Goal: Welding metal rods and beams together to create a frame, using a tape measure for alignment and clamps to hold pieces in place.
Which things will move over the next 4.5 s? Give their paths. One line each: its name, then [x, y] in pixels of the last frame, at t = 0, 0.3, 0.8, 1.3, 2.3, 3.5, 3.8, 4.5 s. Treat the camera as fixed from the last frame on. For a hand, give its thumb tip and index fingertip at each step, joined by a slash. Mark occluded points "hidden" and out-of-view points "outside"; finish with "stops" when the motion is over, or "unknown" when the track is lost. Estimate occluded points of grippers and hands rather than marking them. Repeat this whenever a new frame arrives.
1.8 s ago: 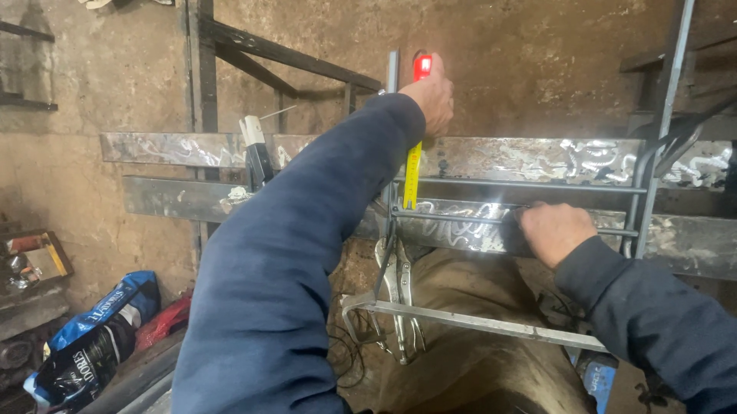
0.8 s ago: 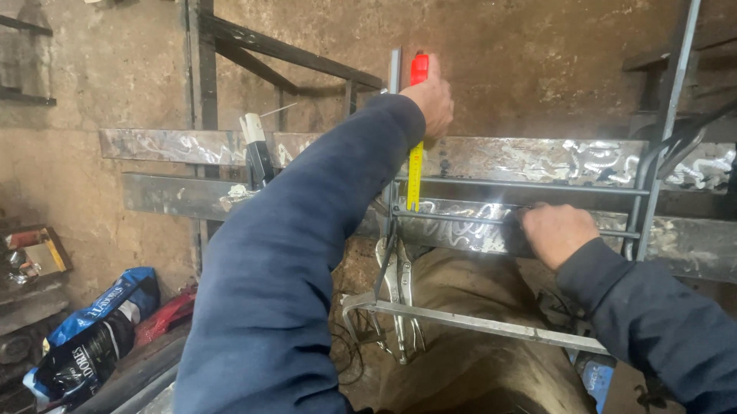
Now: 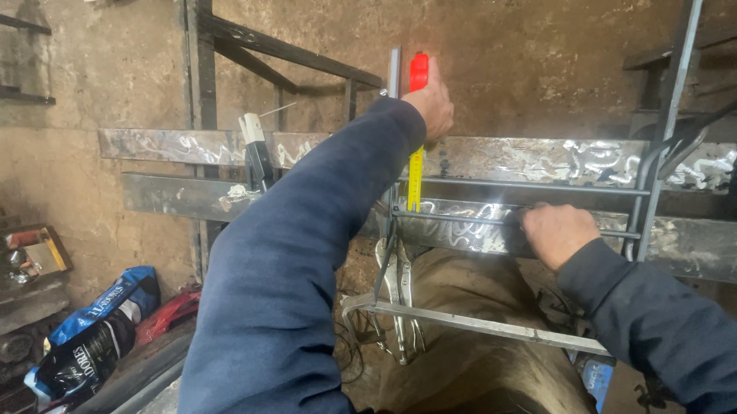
red tape measure: [419, 71] [419, 72] [420, 73] [420, 73] [559, 63] [617, 64] [616, 65] [249, 179]
left hand: [434, 127]/[428, 112] [432, 126]/[428, 113] [427, 127]/[427, 113] [431, 126]/[428, 112] [564, 121]/[573, 93] [604, 122]/[615, 97] [604, 124]/[613, 97] [274, 181]/[245, 136]
right hand: [538, 225]/[542, 227] [538, 223]/[542, 228] [538, 225]/[540, 227] [537, 225]/[539, 228] [528, 306]/[516, 276] [540, 296]/[531, 270] [545, 299]/[533, 267] [479, 341]/[459, 312]

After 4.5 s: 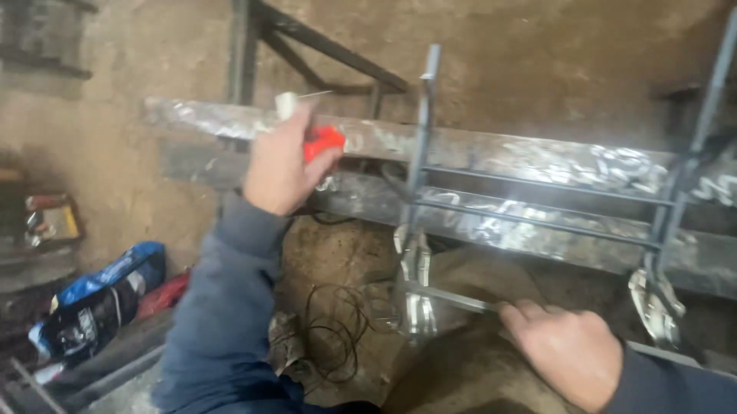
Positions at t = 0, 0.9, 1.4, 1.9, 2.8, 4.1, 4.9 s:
red tape measure: [324, 144] [338, 190] stops
black and white welding electrode holder: [287, 113] [291, 129] [219, 254] [319, 358] [430, 319] [467, 377] [522, 302]
left hand: [341, 151]/[324, 102] [301, 162]/[279, 164] [255, 277]/[248, 265] [331, 348]/[332, 342] [408, 344]/[433, 322] [450, 413]/[448, 388] [519, 327]/[512, 303]
right hand: [525, 338]/[505, 307] [455, 372]/[460, 348] [522, 330]/[532, 313] [574, 224]/[578, 224] [639, 193]/[649, 188] [600, 174]/[592, 168] [611, 188]/[602, 171]

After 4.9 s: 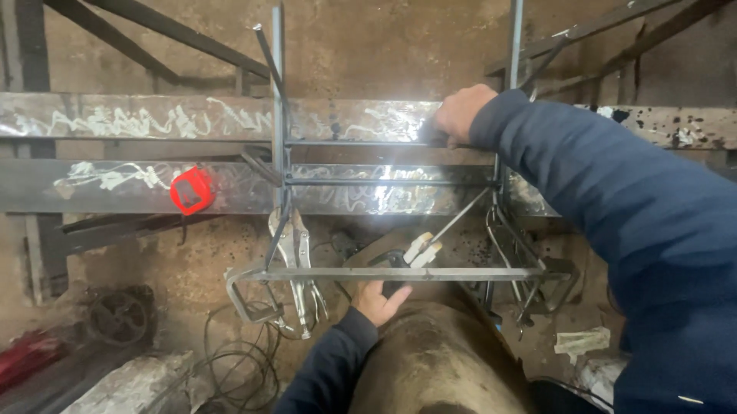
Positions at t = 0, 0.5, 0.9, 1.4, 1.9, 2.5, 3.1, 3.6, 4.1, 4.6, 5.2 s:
black and white welding electrode holder: [405, 265] [434, 255] [438, 253] [438, 251] [440, 250] [443, 251] [444, 253] [445, 252] stops
left hand: [408, 289]/[399, 268] [415, 267]/[405, 257] [416, 267]/[406, 258] [423, 266]/[407, 254] [426, 265]/[409, 251] [425, 270]/[412, 252] [418, 265]/[410, 258] [429, 267]/[413, 254] [424, 266]/[414, 256] [428, 270]/[415, 255] [436, 272]/[415, 251]

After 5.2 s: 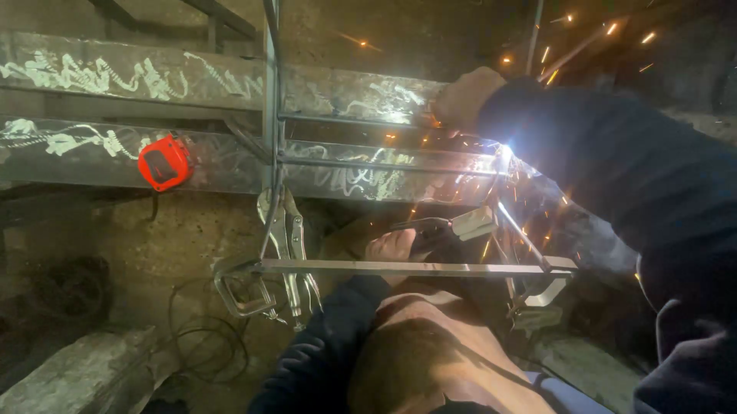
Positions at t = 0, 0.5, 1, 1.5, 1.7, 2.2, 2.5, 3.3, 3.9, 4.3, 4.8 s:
black and white welding electrode holder: [444, 233] [445, 232] [445, 231] [443, 235] [443, 235] [450, 230] [451, 229] [450, 226] [451, 226] [451, 227] [420, 260]
left hand: [432, 259]/[411, 236] [431, 257]/[410, 234] [426, 253]/[410, 235] [427, 256]/[411, 238] [425, 251]/[413, 237] [435, 245]/[418, 233] [438, 245]/[418, 232] [441, 262]/[416, 230] [443, 264]/[418, 228] [442, 257]/[419, 230] [409, 280]/[400, 256]
right hand: [452, 133]/[457, 127] [452, 120]/[452, 118] [457, 114]/[455, 111] [464, 123]/[462, 117] [456, 119]/[461, 112] [457, 123]/[461, 115] [456, 118]/[459, 116] [461, 121]/[466, 120] [462, 118]/[465, 117] [458, 121]/[462, 118] [461, 126]/[457, 108]

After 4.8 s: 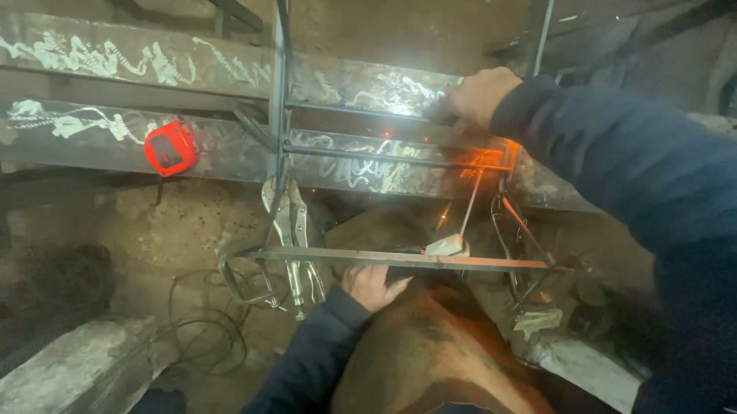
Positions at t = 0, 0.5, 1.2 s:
left hand: [408, 279]/[400, 255] [402, 285]/[390, 254] [398, 286]/[382, 255]

